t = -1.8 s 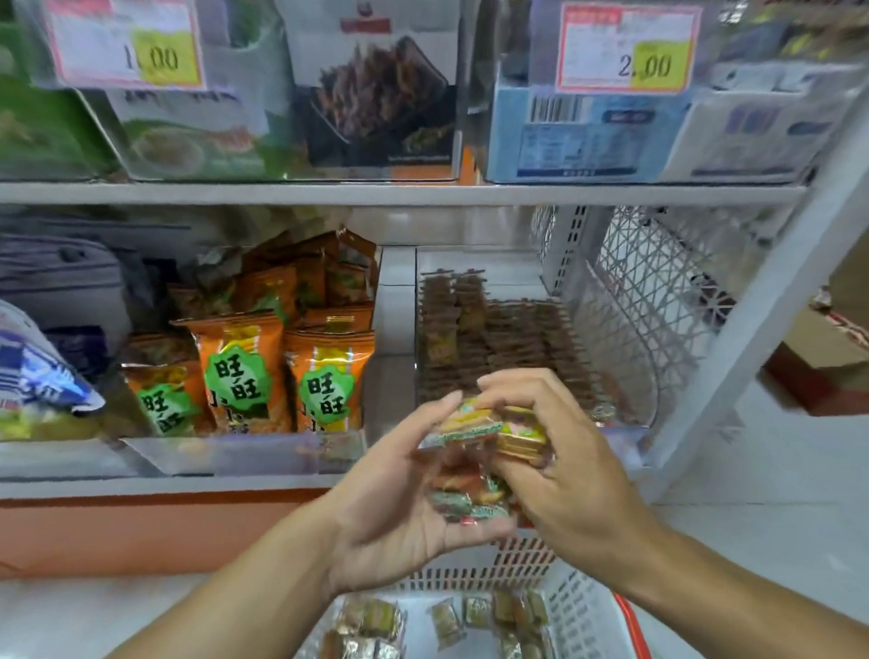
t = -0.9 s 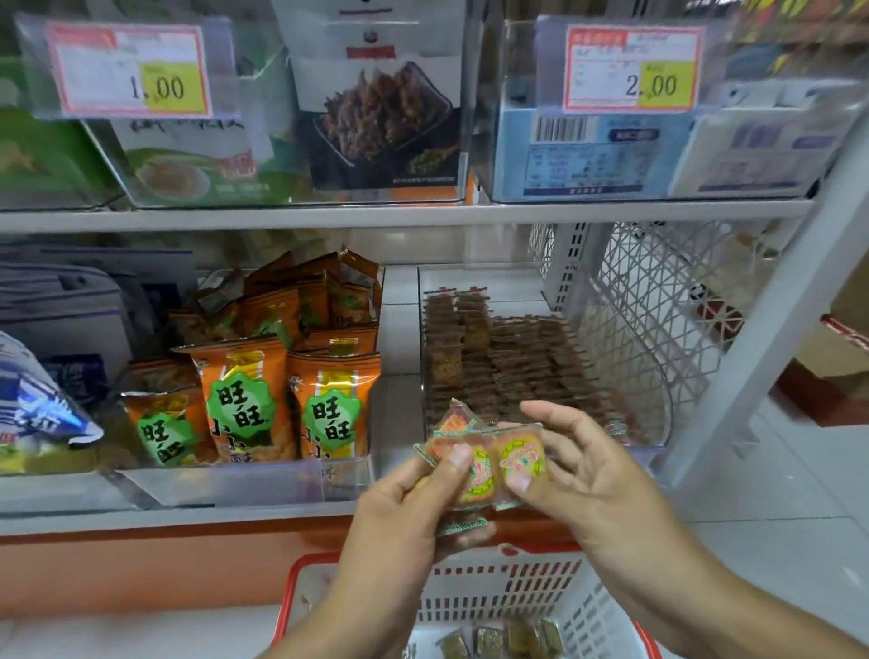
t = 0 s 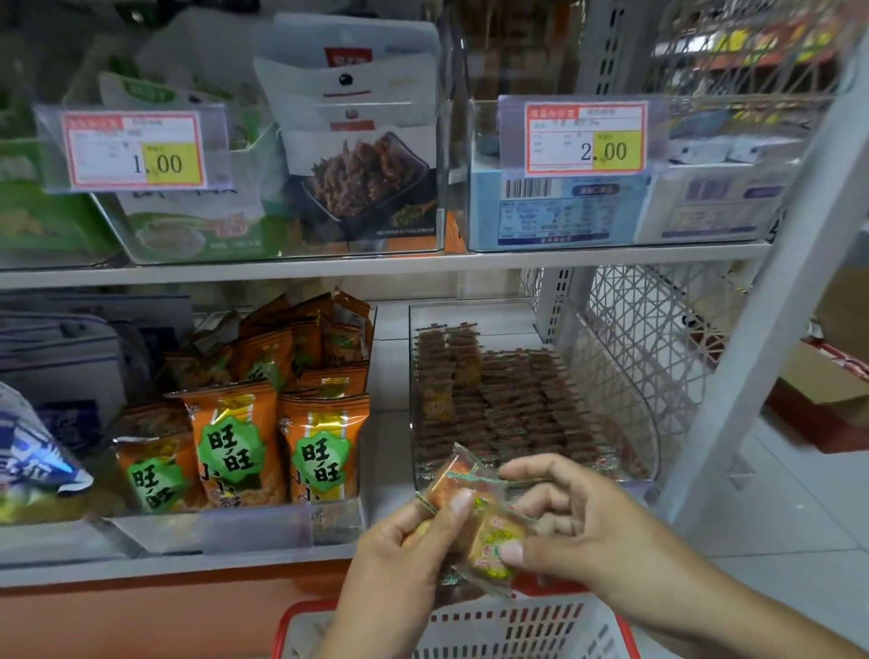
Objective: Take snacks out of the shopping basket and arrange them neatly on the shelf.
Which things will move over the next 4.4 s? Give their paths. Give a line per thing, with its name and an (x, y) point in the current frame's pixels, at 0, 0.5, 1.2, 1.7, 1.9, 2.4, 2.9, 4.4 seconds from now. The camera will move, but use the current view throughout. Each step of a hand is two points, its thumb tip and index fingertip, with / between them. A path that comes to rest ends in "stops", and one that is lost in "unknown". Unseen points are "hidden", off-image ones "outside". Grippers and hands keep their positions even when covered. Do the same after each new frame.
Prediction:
small stack of wrapped biscuits: (497, 543) (498, 538) (510, 488) (502, 503) (495, 502) (487, 530) (486, 386) (470, 391)
small stack of wrapped biscuits: (455, 500) (457, 552) (453, 496) (449, 511) (433, 533) (427, 537) (428, 478) (449, 500)
left hand: (481, 515)/(491, 500) (472, 488)/(513, 517) (458, 493)/(463, 479) (453, 473)/(473, 494) (456, 497)/(471, 481) (471, 500)/(475, 499) (477, 474)/(399, 395) (450, 483)/(421, 429)
right hand: (501, 564)/(498, 485) (506, 563)/(479, 475) (518, 511)/(494, 476) (511, 524)/(476, 494) (507, 518)/(468, 492) (498, 567)/(483, 488) (476, 407)/(484, 364) (461, 520)/(462, 460)

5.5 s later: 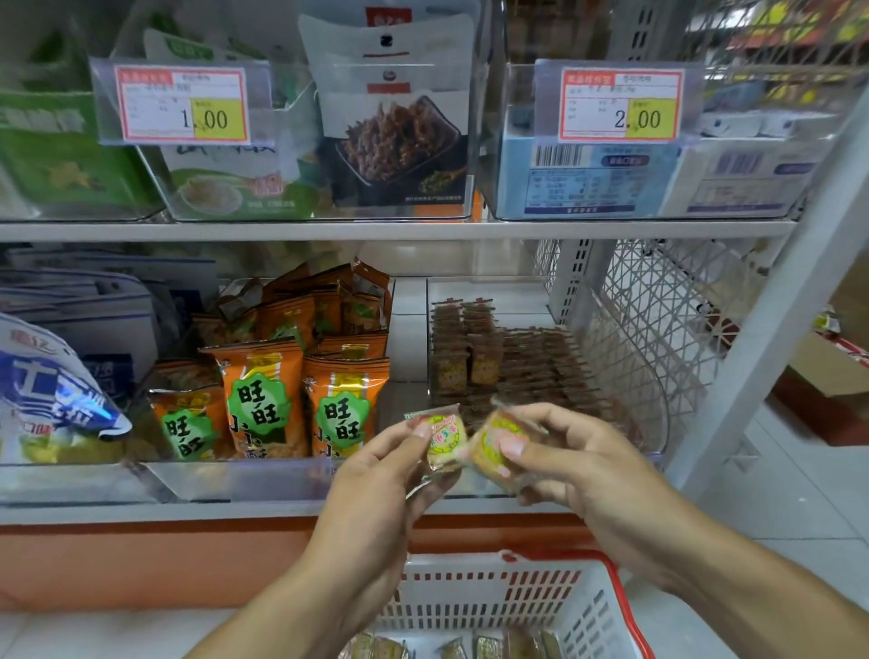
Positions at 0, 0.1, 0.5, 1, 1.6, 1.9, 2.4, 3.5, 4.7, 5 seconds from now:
small stack of wrapped biscuits: (468, 446) (471, 450) (473, 470) (470, 425) (516, 375) (531, 328) (512, 315) (504, 323) stops
left hand: (430, 427)/(453, 431) (440, 437)/(458, 440) (478, 461)/(467, 445) (418, 422)/(432, 428) (496, 438)/(489, 380) (516, 481)/(522, 419) (509, 505)/(524, 422) (467, 647)/(468, 616) outside outside
right hand: (500, 447)/(488, 428) (494, 467)/(483, 431) (483, 483)/(500, 426) (517, 435)/(525, 400) (511, 386)/(528, 361) (529, 338)/(529, 321) (517, 318)/(509, 300) (483, 459)/(477, 462) outside outside

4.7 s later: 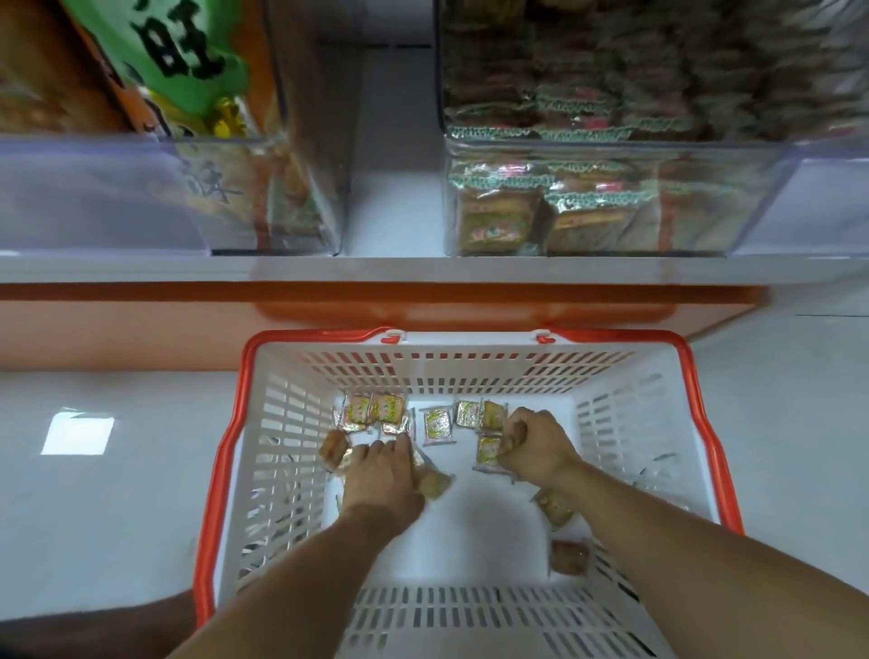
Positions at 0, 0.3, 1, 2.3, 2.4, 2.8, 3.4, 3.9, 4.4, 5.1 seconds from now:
small stack of wrapped biscuits: (500, 446) (484, 465) (577, 356) (655, 219) (633, 251) (678, 249) (788, 108) (668, 184) outside outside
small stack of wrapped biscuits: (414, 478) (452, 475) (485, 442) (465, 427) (457, 457) (507, 546) (478, 419) (564, 494) (792, 221) (694, 169)
left hand: (414, 484)/(408, 454) (460, 480)/(448, 454) (535, 266)/(632, 334) outside/(658, 232) (547, 108)/(663, 210) unknown
right hand: (507, 458)/(507, 442) (461, 463)/(464, 438) (542, 530)/(496, 253) unknown

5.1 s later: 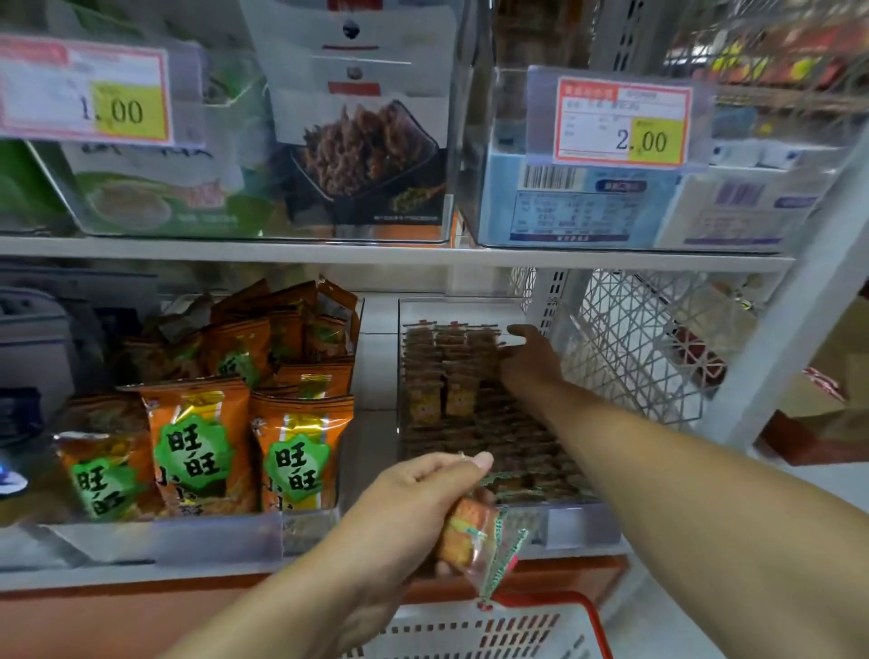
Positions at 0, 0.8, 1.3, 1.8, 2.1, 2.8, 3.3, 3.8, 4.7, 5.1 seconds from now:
small stack of wrapped biscuits: (478, 538) (456, 494) (450, 494) (456, 500) (443, 481) (468, 492) (498, 535) (476, 531) (530, 412) (497, 383)
left hand: (494, 456)/(498, 485) (448, 439)/(455, 447) (437, 477)/(435, 463) (440, 484)/(441, 458) (434, 481)/(413, 446) (457, 513)/(472, 482) (467, 558)/(506, 527) (377, 452)/(428, 454) (528, 538)/(517, 464) (513, 588)/(509, 470)
right hand: (492, 360)/(507, 330) (454, 519)/(462, 466) (518, 488)/(532, 457) (501, 521)/(481, 495) (505, 493)/(522, 465) (528, 507)/(489, 449) (526, 571)/(476, 473) (505, 595)/(479, 513) (519, 441)/(522, 390) (516, 386)/(503, 339)

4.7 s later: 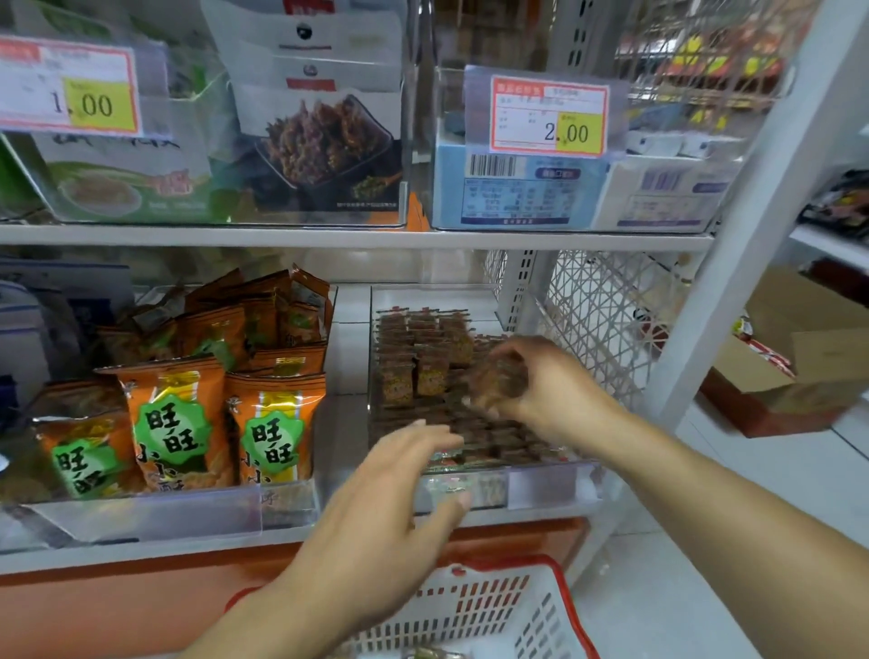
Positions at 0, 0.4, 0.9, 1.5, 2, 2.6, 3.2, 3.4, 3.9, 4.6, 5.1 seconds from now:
small stack of wrapped biscuits: (492, 385) (466, 363) (459, 361) (464, 367) stops
small stack of wrapped biscuits: hidden hidden hidden hidden outside outside outside outside (412, 631) (477, 449) (447, 482)
handful of wrapped biscuits: hidden hidden hidden hidden hidden outside outside outside (358, 621) (394, 533) (380, 548)
left hand: (483, 490)/(475, 428) (475, 541)/(473, 438) (471, 550)/(474, 442) (463, 539)/(475, 443) outside outside outside outside (385, 603)/(409, 587) (436, 515)/(445, 494) (436, 539)/(447, 514)
right hand: (483, 412)/(484, 366) (484, 366)/(472, 322) (469, 359)/(456, 319) (472, 339)/(460, 299) outside outside outside outside outside/(407, 606) (463, 450)/(466, 428) (455, 516)/(436, 494)

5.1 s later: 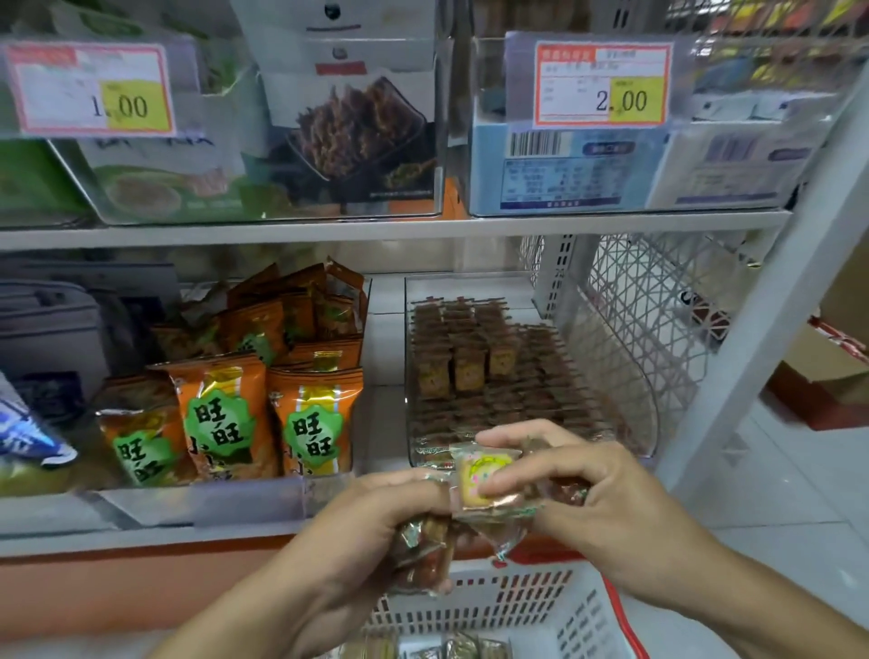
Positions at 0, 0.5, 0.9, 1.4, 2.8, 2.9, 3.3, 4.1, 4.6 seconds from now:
small stack of wrapped biscuits: (492, 486) (515, 454) (494, 464) (519, 592) (491, 514) (490, 504) (497, 509) (538, 328) (525, 321)
handful of wrapped biscuits: (421, 546) (424, 521) (429, 529) (450, 582) (429, 549) (434, 551) (432, 549) (481, 442) (486, 445)
left hand: (479, 540)/(489, 513) (452, 487)/(456, 466) (483, 486)/(468, 461) (538, 603)/(500, 596) (477, 493)/(480, 505) (471, 479)/(485, 501) (469, 472)/(480, 503) (501, 371)/(501, 383) (503, 380)/(504, 396)
right hand: (498, 516)/(478, 494) (511, 464)/(504, 422) (491, 474)/(502, 467) (497, 619)/(505, 547) (509, 524)/(489, 462) (511, 509)/(486, 461) (518, 503)/(486, 435) (536, 340)/(540, 308) (532, 319)/(536, 288)

